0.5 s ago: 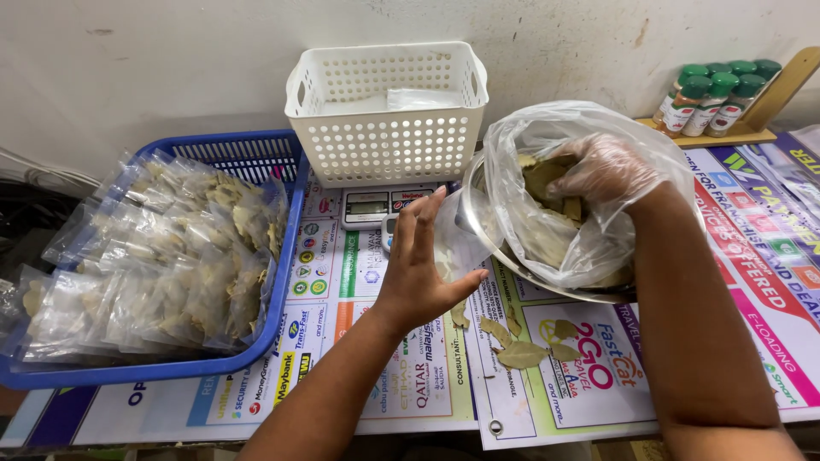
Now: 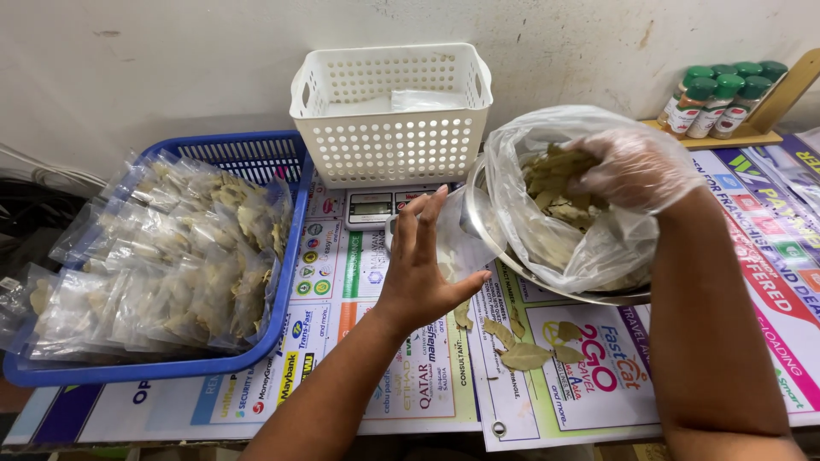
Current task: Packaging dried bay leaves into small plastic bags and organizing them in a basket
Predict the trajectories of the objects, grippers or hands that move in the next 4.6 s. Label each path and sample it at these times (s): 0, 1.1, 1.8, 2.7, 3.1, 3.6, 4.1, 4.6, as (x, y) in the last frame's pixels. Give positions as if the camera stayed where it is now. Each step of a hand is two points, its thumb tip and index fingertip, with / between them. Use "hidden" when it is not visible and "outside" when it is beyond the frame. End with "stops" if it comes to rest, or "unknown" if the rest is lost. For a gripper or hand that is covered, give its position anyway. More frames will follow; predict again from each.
small clear plastic bag: (456, 241) (472, 246) (471, 242) (449, 231) (454, 236) (471, 250) stops
handful of dried bay leaves: (561, 177) (533, 209) (510, 219) (452, 213) (455, 231) (470, 250) (474, 254) (474, 259)
small pinch of dried bay leaves: hidden hidden hidden hidden (555, 195) (584, 168) (538, 200) (476, 235)
left hand: (487, 279)/(445, 194) (493, 284)/(464, 204) (485, 276)/(467, 202) (486, 263)/(423, 186) (489, 270)/(430, 187) (495, 290)/(450, 195) stops
right hand: (571, 194)/(552, 177) (538, 218)/(510, 199) (521, 231)/(508, 193) (567, 164)/(553, 152) (571, 233)/(535, 196) (597, 172)/(585, 167) (542, 204)/(530, 198) (486, 221)/(472, 215)

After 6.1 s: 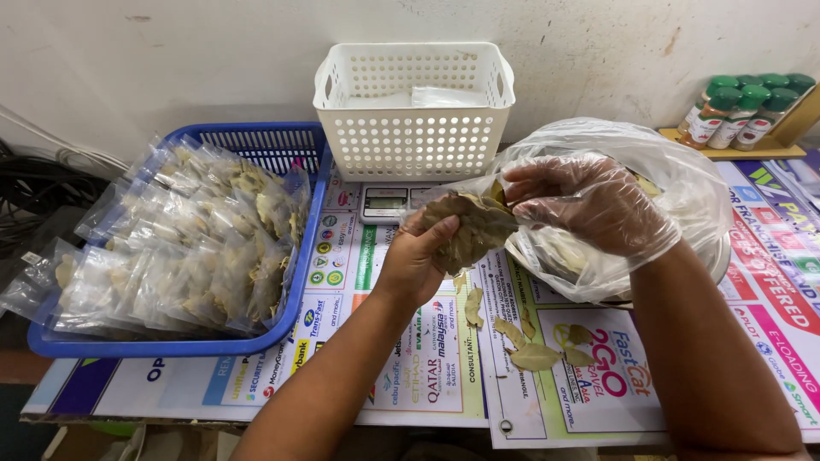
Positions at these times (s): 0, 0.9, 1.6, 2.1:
small clear plastic bag: (468, 227) (494, 233) (481, 236) (463, 218)
handful of dried bay leaves: (469, 227) (491, 236) (477, 240) (465, 219)
left hand: (454, 217)/(458, 200) (488, 242)/(488, 200) (473, 232)/(483, 218) (457, 227)/(466, 185)
right hand: (518, 205)/(505, 182) (515, 198)/(519, 196) (508, 208)/(492, 209) (513, 222)/(499, 182)

